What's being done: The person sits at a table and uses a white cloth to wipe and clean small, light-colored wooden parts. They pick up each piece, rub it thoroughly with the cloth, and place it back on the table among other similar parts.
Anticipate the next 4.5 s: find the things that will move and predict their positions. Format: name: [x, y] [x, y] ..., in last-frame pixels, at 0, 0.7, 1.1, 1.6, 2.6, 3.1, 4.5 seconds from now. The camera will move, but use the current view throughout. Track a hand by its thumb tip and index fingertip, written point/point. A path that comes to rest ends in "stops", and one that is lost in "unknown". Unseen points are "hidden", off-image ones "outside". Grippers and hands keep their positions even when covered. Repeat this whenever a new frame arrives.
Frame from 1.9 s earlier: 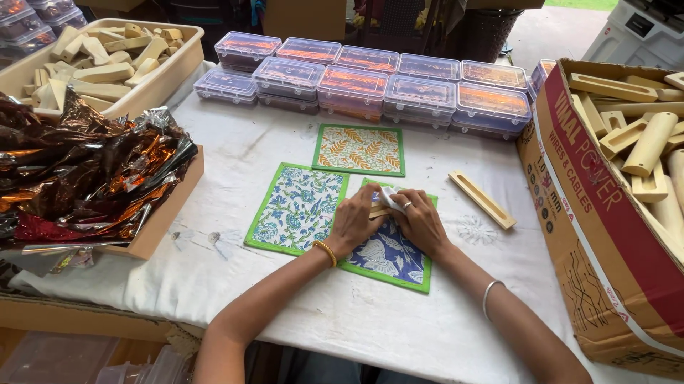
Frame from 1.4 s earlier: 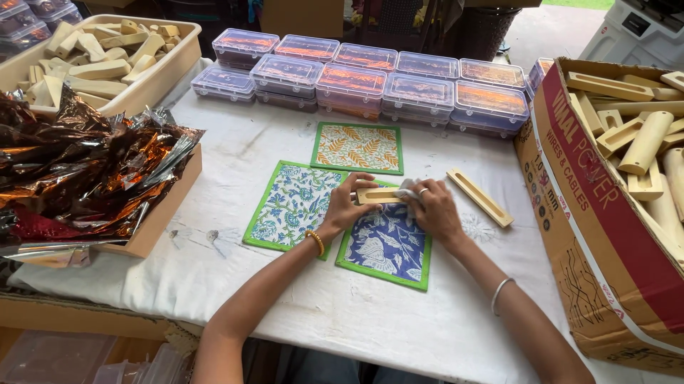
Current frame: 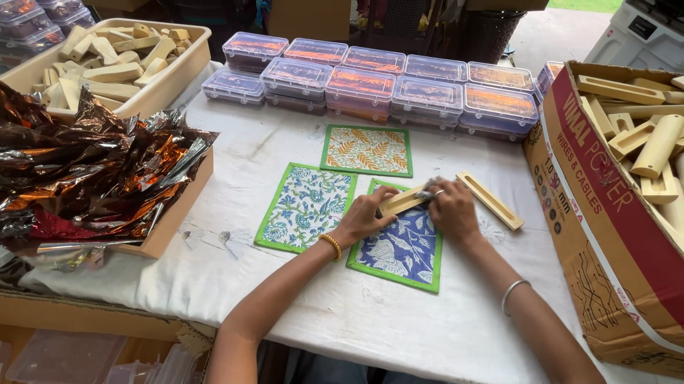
white cloth: [430, 190] [402, 201] [430, 192] [392, 193] [418, 185] [391, 201] [458, 180]
slotted light wooden piece: [409, 198] [413, 199] [411, 200] [418, 197] [408, 197] [415, 194] [317, 149]
left hand: [395, 219]/[395, 191] [395, 219]/[397, 194] [396, 219]/[395, 191] [394, 217]/[389, 182] [397, 216]/[389, 180] [395, 218]/[388, 177] [320, 162]/[324, 147]
right hand: [434, 198]/[432, 188] [412, 207]/[410, 199] [429, 199]/[429, 190] [388, 220]/[391, 194] [409, 202]/[415, 178] [390, 217]/[387, 196] [470, 195]/[469, 171]

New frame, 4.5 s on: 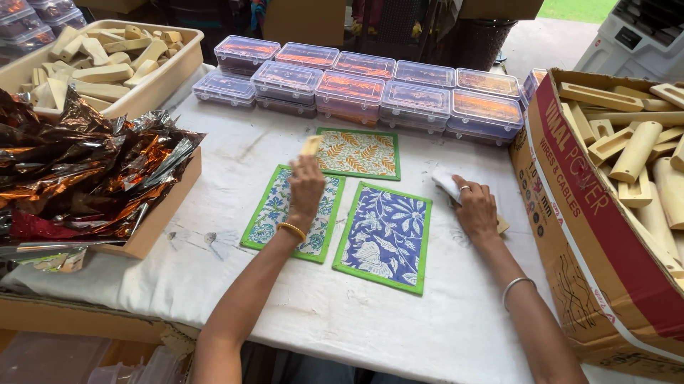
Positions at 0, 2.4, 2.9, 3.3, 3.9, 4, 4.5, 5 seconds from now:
white cloth: [447, 185] [381, 217] [382, 219] [381, 219] [384, 219] [381, 219] [404, 191] [393, 206]
slotted light wooden piece: [308, 156] [294, 164] stops
slotted light wooden piece: [481, 207] [406, 198] stops
right hand: [459, 199]/[457, 175] [391, 219]/[392, 204] [391, 222]/[390, 204] [392, 225]/[390, 206] [395, 224]/[393, 207] [391, 224]/[390, 206] [407, 196]/[410, 201] [399, 213]/[393, 202]

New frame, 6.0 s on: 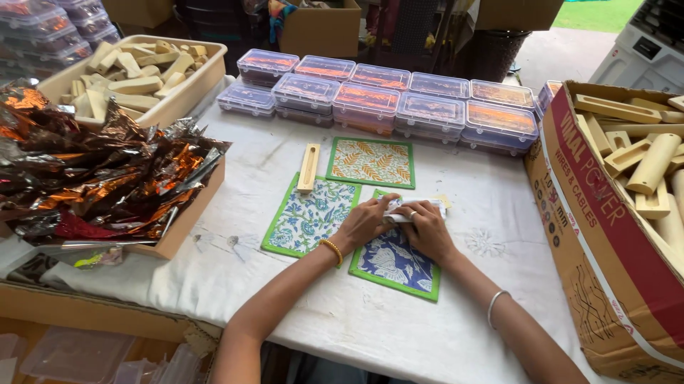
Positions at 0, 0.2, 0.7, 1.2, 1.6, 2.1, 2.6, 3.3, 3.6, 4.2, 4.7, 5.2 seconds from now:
white cloth: [411, 211] [412, 210] [432, 208] [422, 210] [414, 218] [420, 201] [441, 195] [443, 198] [443, 202] [431, 199] [425, 196] [434, 194]
slotted light wooden piece: [415, 211] [413, 213] [415, 211] [416, 210] [421, 209] [411, 206] [412, 206] [411, 205] [413, 210] [405, 199] [412, 195] [412, 195]
left hand: [396, 225]/[396, 193] [398, 225]/[397, 196] [400, 227]/[398, 206] [399, 228]/[397, 205] [394, 227]/[391, 202] [394, 222]/[387, 201] [391, 225]/[383, 205] [392, 224]/[383, 205] [396, 224]/[386, 206] [394, 211]/[384, 193] [400, 205]/[392, 185] [399, 206]/[393, 188]
right hand: [401, 224]/[396, 211] [409, 218]/[407, 206] [426, 215]/[425, 203] [421, 222]/[419, 205] [410, 243]/[398, 230] [404, 220]/[407, 201] [415, 201]/[427, 197] [415, 203]/[425, 199] [419, 205]/[428, 202] [396, 202]/[408, 200] [426, 199]/[420, 189] [435, 197]/[425, 191]

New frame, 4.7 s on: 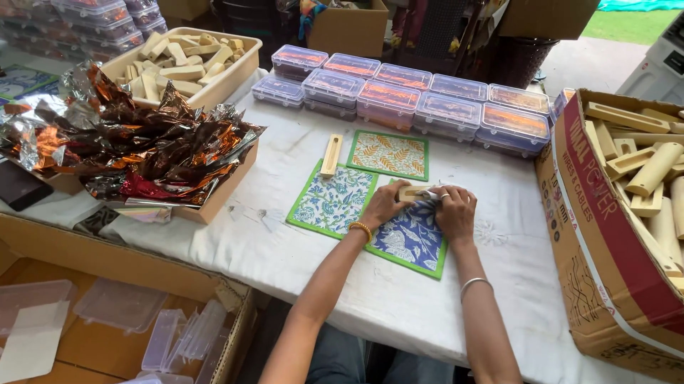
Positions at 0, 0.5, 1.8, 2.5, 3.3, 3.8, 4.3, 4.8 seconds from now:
white cloth: [439, 196] [448, 195] [456, 194] [445, 191] [435, 194] [426, 192] [429, 190] [435, 194]
left hand: [415, 203]/[409, 183] [414, 204]/[409, 186] [414, 206]/[410, 188] [415, 202]/[412, 184] [405, 182]/[408, 184] stops
right hand: [440, 199]/[434, 189] [449, 198]/[440, 191] [452, 194]/[445, 190] [439, 198]/[432, 187] [442, 196]/[432, 187] [430, 198]/[420, 188] [421, 198]/[412, 190] [428, 196]/[421, 191]

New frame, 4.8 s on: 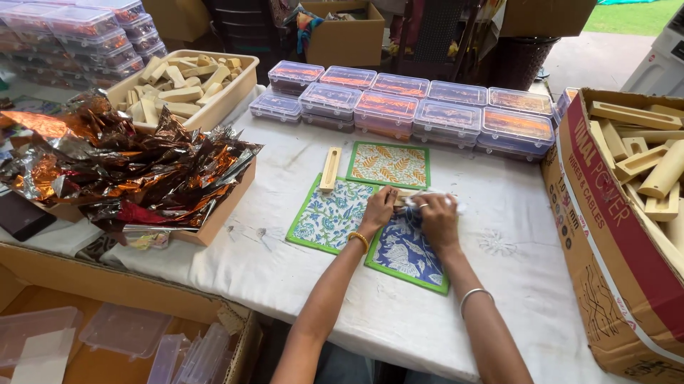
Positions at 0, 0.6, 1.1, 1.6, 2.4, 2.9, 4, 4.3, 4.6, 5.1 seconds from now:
white cloth: [430, 201] [422, 200] [445, 200] [449, 200] [438, 203] [440, 201] [433, 200] [433, 199] [401, 197] [414, 197]
right hand: [423, 203]/[415, 199] [419, 205]/[410, 200] [450, 206]/[440, 195] [452, 203]/[443, 196] [436, 202]/[435, 197] [437, 201]/[441, 195] [430, 201]/[430, 190] [432, 200]/[432, 191] [405, 204]/[400, 189] [419, 202]/[418, 192]

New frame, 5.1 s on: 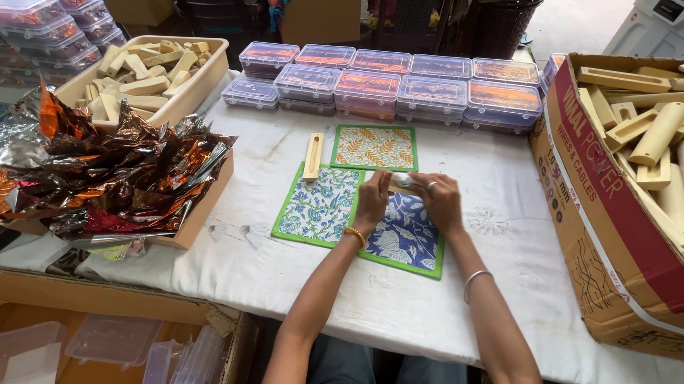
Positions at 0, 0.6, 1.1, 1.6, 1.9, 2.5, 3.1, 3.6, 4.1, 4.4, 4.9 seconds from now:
white cloth: [407, 180] [460, 162] [420, 175] [414, 178] [438, 165] [409, 180] [419, 174] [415, 177] [428, 172] [425, 176] [451, 166]
right hand: [412, 185]/[411, 175] [462, 167]/[472, 158] [410, 189]/[414, 180] [409, 189]/[415, 185] [432, 175]/[434, 169] [408, 190]/[412, 186] [411, 189]/[417, 182] [415, 190]/[418, 185] [420, 186]/[425, 181] [414, 189]/[423, 183] [445, 173]/[451, 176]

